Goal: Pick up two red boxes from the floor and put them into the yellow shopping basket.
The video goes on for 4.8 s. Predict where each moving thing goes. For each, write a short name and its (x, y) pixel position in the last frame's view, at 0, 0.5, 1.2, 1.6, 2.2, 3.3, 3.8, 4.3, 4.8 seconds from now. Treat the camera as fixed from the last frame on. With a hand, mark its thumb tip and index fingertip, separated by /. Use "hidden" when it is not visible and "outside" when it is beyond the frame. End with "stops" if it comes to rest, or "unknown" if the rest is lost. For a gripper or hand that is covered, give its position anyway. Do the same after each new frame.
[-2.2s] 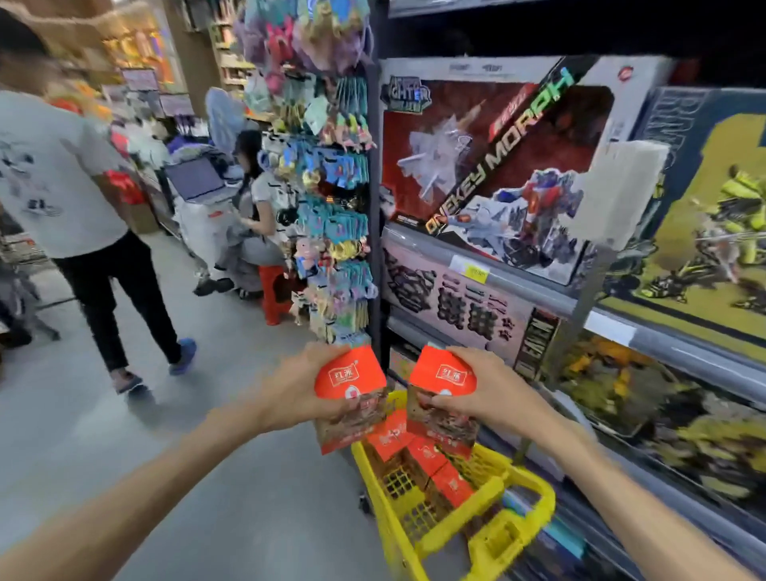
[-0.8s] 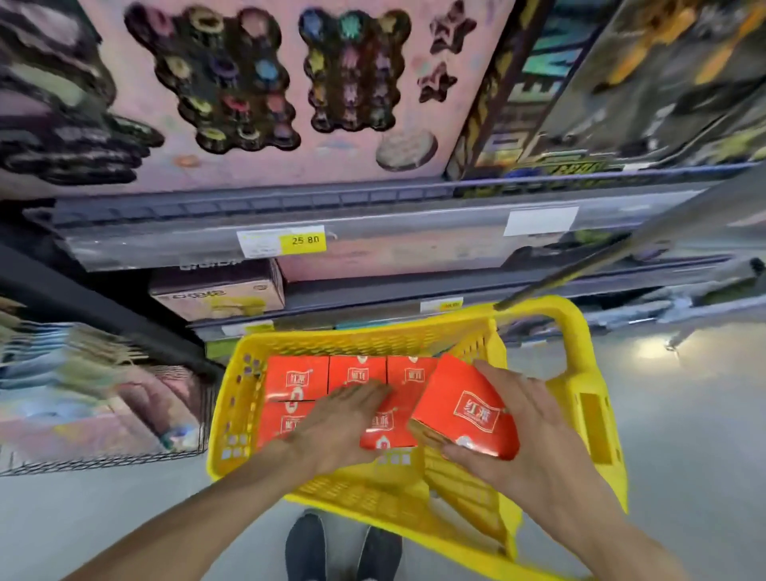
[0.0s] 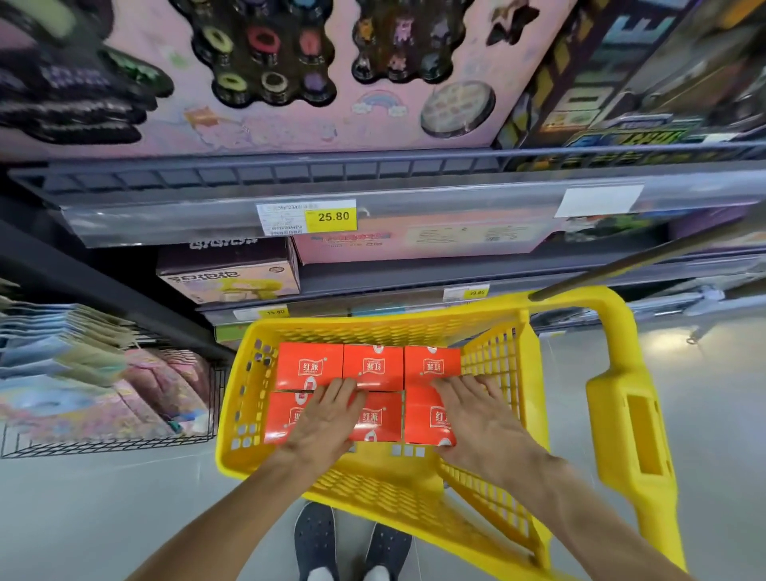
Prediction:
red box: (373, 417) (374, 415) (377, 419) (400, 539) hidden hidden hidden hidden hidden
red box: (430, 416) (419, 409) (421, 429) (497, 547) hidden hidden hidden hidden hidden
left hand: (351, 443)/(360, 391) (349, 445)/(358, 392) (348, 451)/(361, 403) (517, 490)/(556, 398) unknown
right hand: (437, 458)/(437, 386) (431, 441)/(425, 382) (420, 458)/(422, 396) (649, 509)/(635, 415) unknown

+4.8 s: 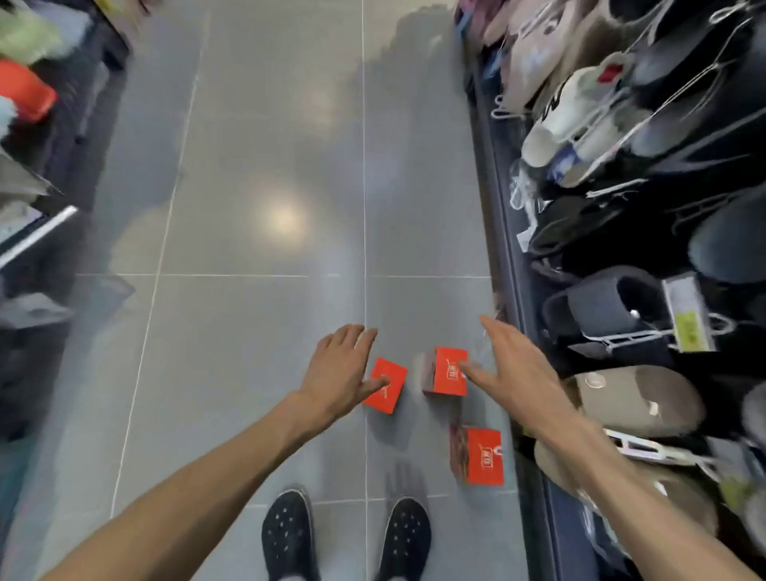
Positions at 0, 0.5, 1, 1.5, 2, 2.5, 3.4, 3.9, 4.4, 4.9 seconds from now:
red box: (385, 386) (391, 381) (363, 378) (334, 363) (150, 215) hidden hidden hidden hidden hidden
red box: (446, 373) (446, 373) (446, 372) (439, 363) (410, 211) hidden hidden hidden hidden hidden
left hand: (388, 379)/(372, 331) (403, 399)/(371, 362) (361, 398)/(355, 358) (333, 386)/(326, 349) (97, 276)/(109, 145) unknown
right hand: (461, 362)/(485, 316) (435, 375)/(453, 345) (428, 377)/(469, 361) (422, 370)/(453, 360) (404, 235)/(439, 118) unknown

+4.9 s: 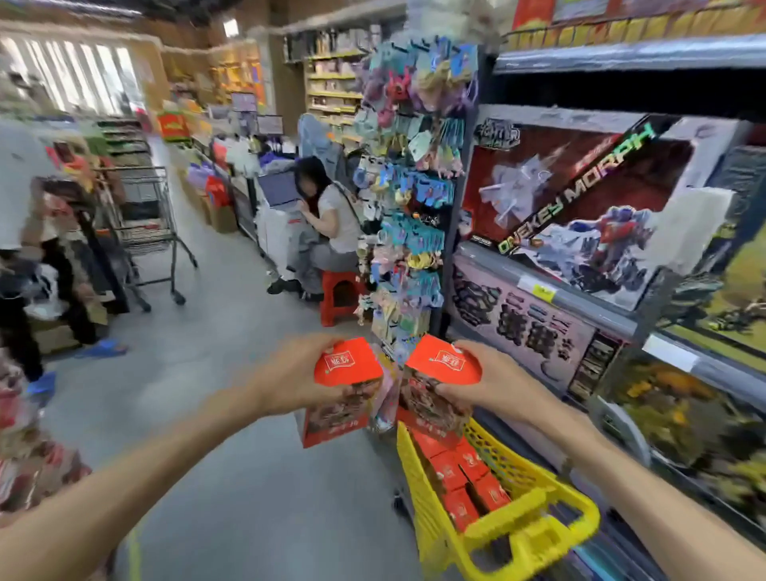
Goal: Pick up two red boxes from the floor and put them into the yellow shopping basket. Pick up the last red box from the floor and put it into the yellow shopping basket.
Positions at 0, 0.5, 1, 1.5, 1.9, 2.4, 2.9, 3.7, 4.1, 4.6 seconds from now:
red box: (342, 391) (432, 332) (461, 376) (460, 406) (457, 403) (457, 401) (464, 386) hidden hidden hidden
red box: (438, 388) (480, 342) (489, 366) (482, 406) (475, 416) (477, 419) (479, 403) hidden hidden hidden
left hand: (351, 390)/(345, 338) (433, 340)/(445, 311) (452, 390)/(472, 377) (449, 416)/(472, 405) (446, 412)/(472, 401) (449, 412)/(473, 396) (502, 413)/(543, 404) unknown
right hand: (436, 391)/(450, 348) (477, 351)/(502, 336) (481, 378)/(512, 379) (472, 406)/(499, 426) (467, 430)/(491, 419) (468, 434)/(495, 420) (517, 429)/(567, 439) unknown

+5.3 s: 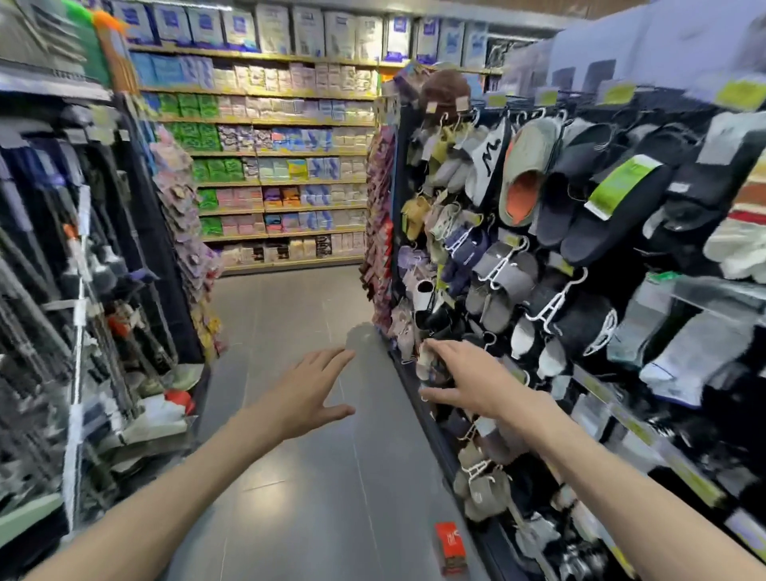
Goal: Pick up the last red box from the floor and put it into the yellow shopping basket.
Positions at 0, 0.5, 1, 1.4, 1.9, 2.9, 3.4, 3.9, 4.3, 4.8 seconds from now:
red box: (450, 547) (450, 547) (450, 547) (450, 547) (446, 538) (508, 459) outside hidden hidden hidden
left hand: (356, 405)/(351, 347) (431, 341)/(446, 313) (443, 393)/(458, 382) (425, 458)/(439, 443) (408, 488)/(421, 477) (459, 411)/(491, 401) (622, 517)/(735, 538) unknown
right hand: (422, 393)/(430, 344) (480, 351)/(507, 326) (479, 431)/(505, 423) (449, 499)/(472, 500) (433, 537)/(458, 531) (487, 441)/(533, 448) (637, 578)/outside unknown

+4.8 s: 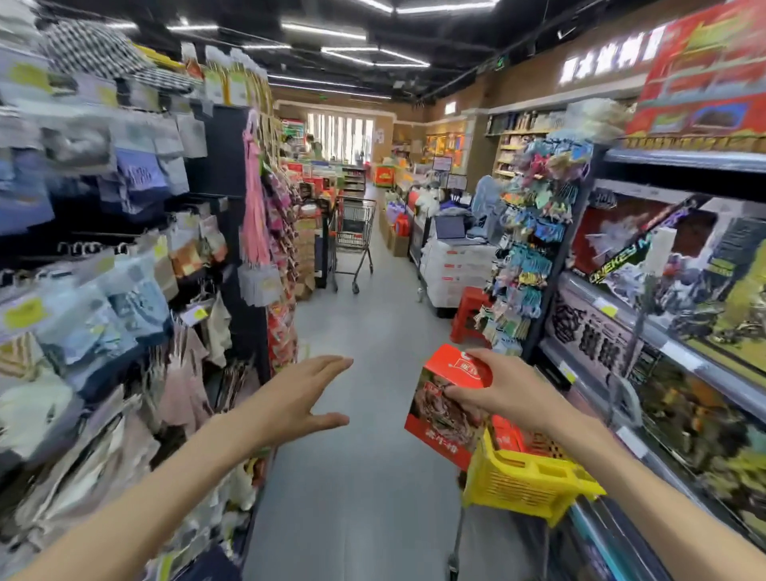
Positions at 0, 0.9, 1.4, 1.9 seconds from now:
red box: (449, 405) (465, 267) (528, 296) (555, 356)
left hand: (351, 415)/(352, 354) (424, 261)/(433, 244) (493, 278)/(510, 267) (528, 321)/(550, 322)
right hand: (445, 389)/(461, 356) (462, 260)/(479, 256) (521, 286)/(550, 286) (549, 345)/(579, 352)

